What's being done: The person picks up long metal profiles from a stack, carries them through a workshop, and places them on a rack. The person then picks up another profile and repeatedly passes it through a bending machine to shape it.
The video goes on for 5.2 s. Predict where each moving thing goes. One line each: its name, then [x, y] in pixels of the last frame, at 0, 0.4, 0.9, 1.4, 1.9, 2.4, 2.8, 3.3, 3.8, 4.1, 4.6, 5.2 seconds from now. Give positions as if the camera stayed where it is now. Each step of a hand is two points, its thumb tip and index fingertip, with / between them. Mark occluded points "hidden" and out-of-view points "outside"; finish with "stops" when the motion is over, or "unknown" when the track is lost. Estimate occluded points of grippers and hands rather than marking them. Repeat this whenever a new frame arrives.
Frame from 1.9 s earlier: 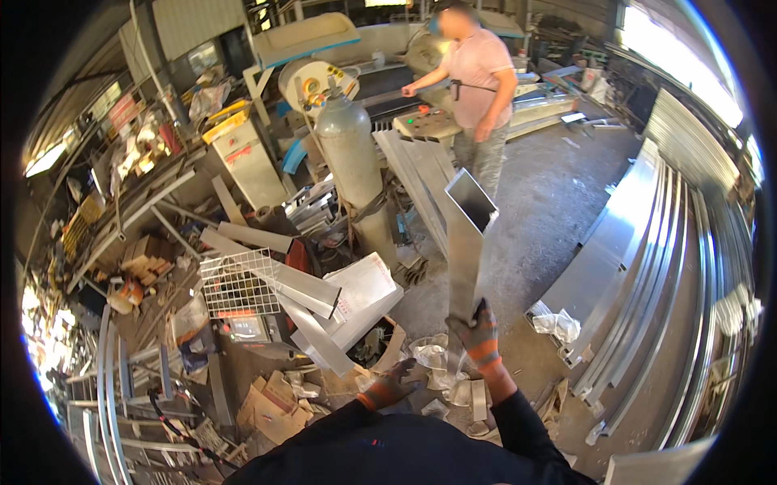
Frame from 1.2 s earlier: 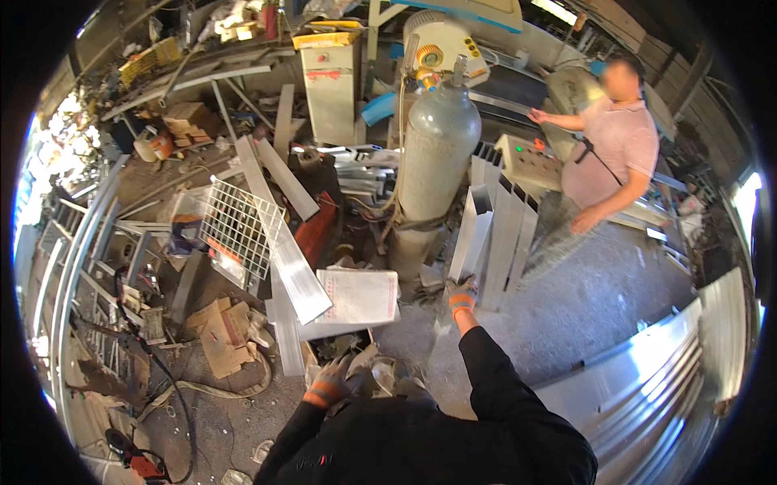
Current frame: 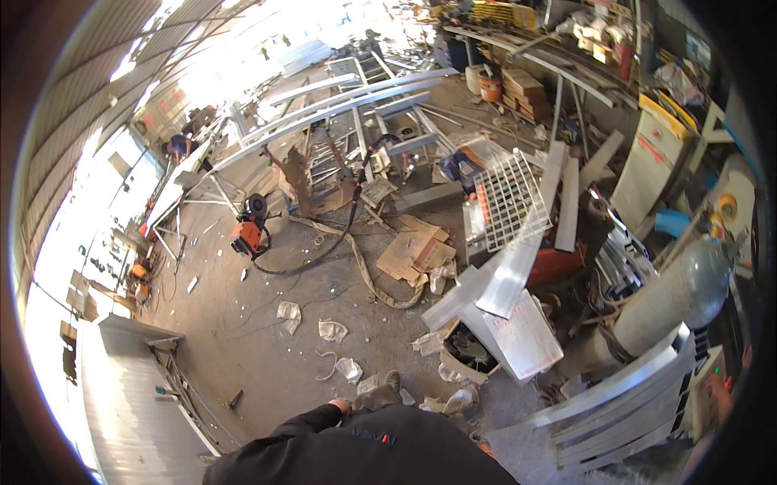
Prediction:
curved rectangular aluminium tube: hidden hidden hidden hidden hidden [307, 91] [307, 91] [307, 91] [304, 92] [304, 95] [294, 90] [277, 109]
left hand: [351, 416]/[352, 409] [332, 410]/[334, 408] [297, 367]/[299, 369] [262, 302]/[264, 304] [260, 247]/[260, 244] [257, 141]/[257, 140] [277, 114]/[275, 113] [284, 118]/[280, 121] [283, 118]/[280, 120] [283, 118]/[280, 120] [285, 118]/[281, 121] [277, 112]/[278, 109]
right hand: [465, 442]/[469, 440] [439, 393]/[447, 390] [364, 323]/[374, 322] [324, 274]/[329, 275] [301, 216]/[309, 214] [292, 155]/[299, 154] [290, 108]/[294, 105] [303, 92]/[306, 88] [308, 92]/[307, 88] [308, 95]/[308, 91] [296, 89]/[299, 86] [266, 114]/[267, 120]

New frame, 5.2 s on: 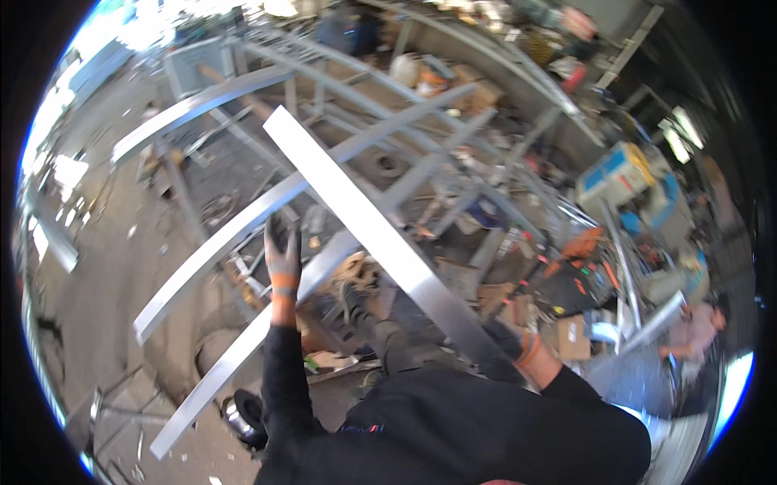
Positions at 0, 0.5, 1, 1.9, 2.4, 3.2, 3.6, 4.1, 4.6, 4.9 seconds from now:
curved rectangular aluminium tube: [395, 252] [532, 356] [611, 398] [651, 397] [659, 385] [670, 374] [665, 366] [656, 339] [661, 380] [668, 387]
left hand: [293, 236]/[274, 220] [460, 397]/[465, 383] [593, 410]/[598, 405] [649, 402]/[650, 399] [658, 378]/[656, 389] [678, 364]/[674, 361] [673, 345]/[669, 344] [662, 329]/[659, 326] [670, 368]/[671, 363] [679, 374]/[681, 372]
right hand: [485, 317]/[456, 327] [550, 429]/[539, 417] [590, 453]/[578, 447] [644, 425]/[633, 422] [656, 401]/[660, 400] [655, 398]/[659, 398] [651, 400]/[653, 400] [626, 418]/[621, 422] [658, 388]/[659, 389] [653, 387]/[653, 386]

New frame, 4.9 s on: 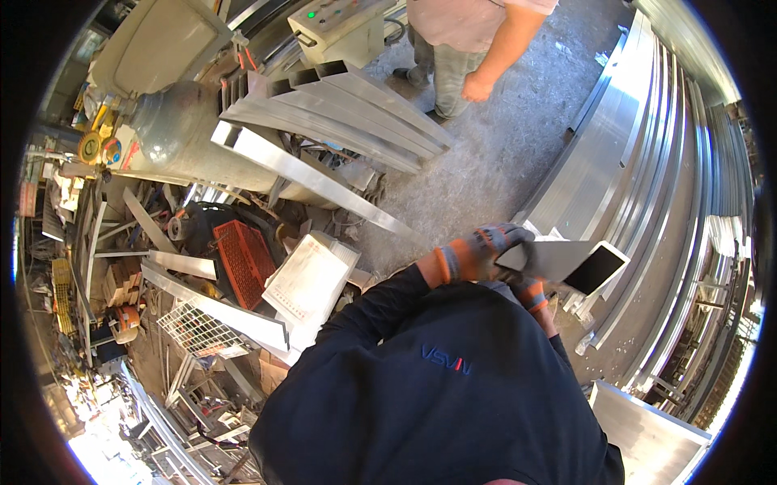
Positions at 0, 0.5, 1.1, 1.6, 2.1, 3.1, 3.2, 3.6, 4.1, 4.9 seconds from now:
curved rectangular aluminium tube: [546, 262] [534, 266] [561, 215] [510, 88] [566, 100] [653, 109] [665, 105] [675, 81] [665, 56] [641, 1]
bunch of three aluminium tubes: [367, 109] [357, 119] [354, 134] [364, 128] [397, 143] [514, 51] [520, 38] [542, 4] outside outside
left hand: [517, 281]/[532, 235] [323, 76]/[282, 74] [300, 86]/[264, 93] [326, 78]/[285, 82] [402, 93]/[368, 63] [605, 7]/outside outside outside outside outside
right hand: [504, 270]/[508, 252] [516, 278]/[515, 270] [562, 241]/[557, 235] [512, 133]/[506, 121] [525, 126]/[515, 117] [630, 95]/[629, 92] [640, 88]/[640, 89] [655, 71]/[657, 73] [651, 47]/[655, 51] [641, 3]/[645, 6]

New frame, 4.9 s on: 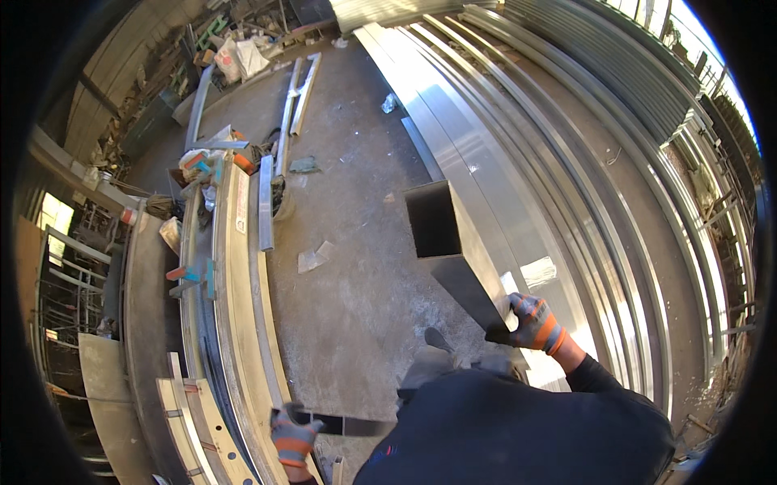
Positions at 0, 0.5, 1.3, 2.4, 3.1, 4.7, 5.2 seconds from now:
curved rectangular aluminium tube: [467, 273] [379, 88] [311, 24] [249, 34] [208, 60] [178, 97] [179, 94]
bunch of three aluminium tubes: [340, 424] [269, 146] [240, 55] [209, 56] [189, 71] [179, 89] [181, 89]
left hand: [321, 423]/[301, 408] [232, 152]/[227, 139] [235, 56]/[231, 53] [208, 55]/[200, 59] [188, 69]/[181, 74] [178, 89]/[174, 93] [180, 90]/[175, 94]
right hand: [491, 337]/[502, 309] [394, 134]/[404, 122] [318, 44]/[321, 39] [256, 45]/[258, 41] [217, 61]/[217, 61] [189, 92]/[186, 95] [187, 92]/[185, 94]

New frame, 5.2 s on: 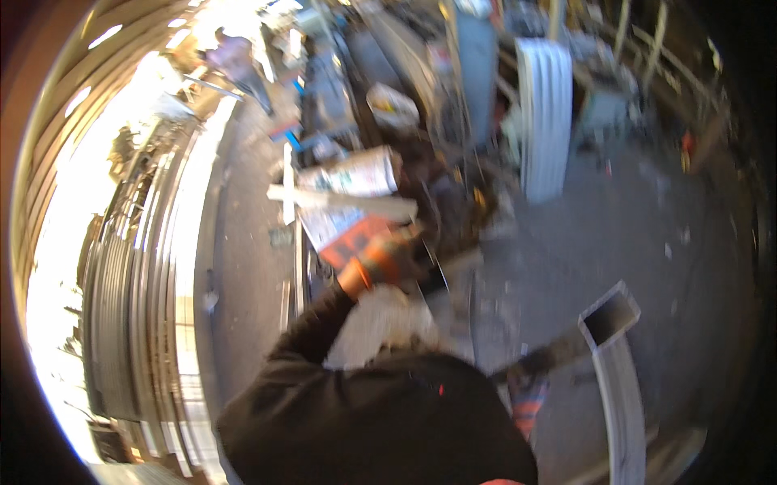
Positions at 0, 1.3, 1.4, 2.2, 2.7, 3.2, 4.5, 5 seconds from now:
curved rectangular aluminium tube: [552, 354] [262, 207] [241, 208] [179, 207] [179, 210] [170, 213] hidden hidden
bunch of three aluminium tubes: [419, 285] [276, 367] [275, 366] [261, 388] [240, 368] [243, 381] [489, 363] [592, 208]
curved rectangular aluminium tube: hidden hidden hidden [132, 210] [132, 210] [136, 277] outside [633, 435]
left hand: [420, 273]/[425, 235] [228, 366]/[215, 345] [226, 371]/[212, 352] [207, 371]/[197, 372] [187, 351]/[179, 357] [194, 363]/[188, 374] [493, 373]/[522, 363] [617, 164]/[615, 147]
right hand: [511, 373]/[531, 367] [262, 192]/[259, 181] [238, 193]/[234, 182] [179, 207]/[183, 196] [181, 211]/[185, 202] [176, 280]/[168, 275] outside [600, 432]/[610, 436]

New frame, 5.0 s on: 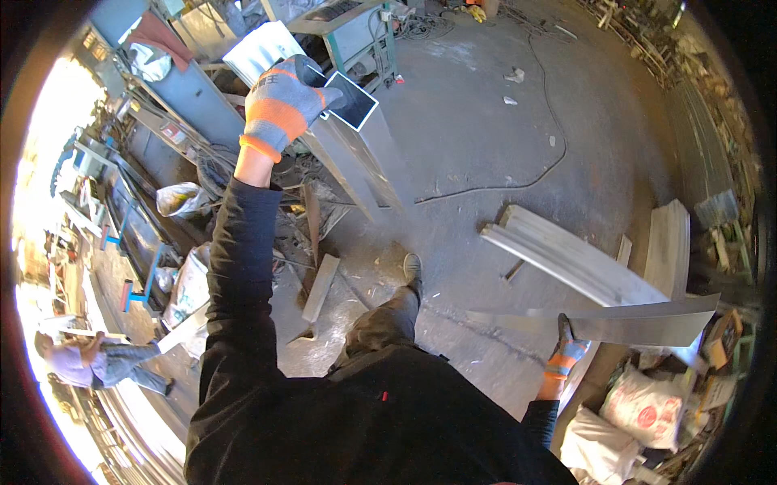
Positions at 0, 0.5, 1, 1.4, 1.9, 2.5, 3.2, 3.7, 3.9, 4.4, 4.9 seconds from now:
bunch of three aluminium tubes: [352, 152] [327, 93] [332, 66] [307, 64] [291, 83] stops
curved rectangular aluminium tube: [601, 324] [561, 108] [468, 9] outside outside outside outside outside outside outside outside
left hand: [325, 91]/[310, 75] [309, 46]/[290, 43] [310, 28]/[291, 32] [278, 32]/[262, 41] [250, 55]/[233, 66] [261, 20]/[251, 19] [168, 5]/[163, 6] outside outside [366, 32]/[343, 31] [404, 48]/[398, 54]
right hand: [565, 324]/[581, 316] [541, 149]/[552, 142] [473, 51]/[475, 48] [432, 30]/[440, 27] [402, 23]/[405, 20] [406, 26]/[407, 28] [387, 29]/[387, 31] [386, 15]/[386, 14] outside outside outside

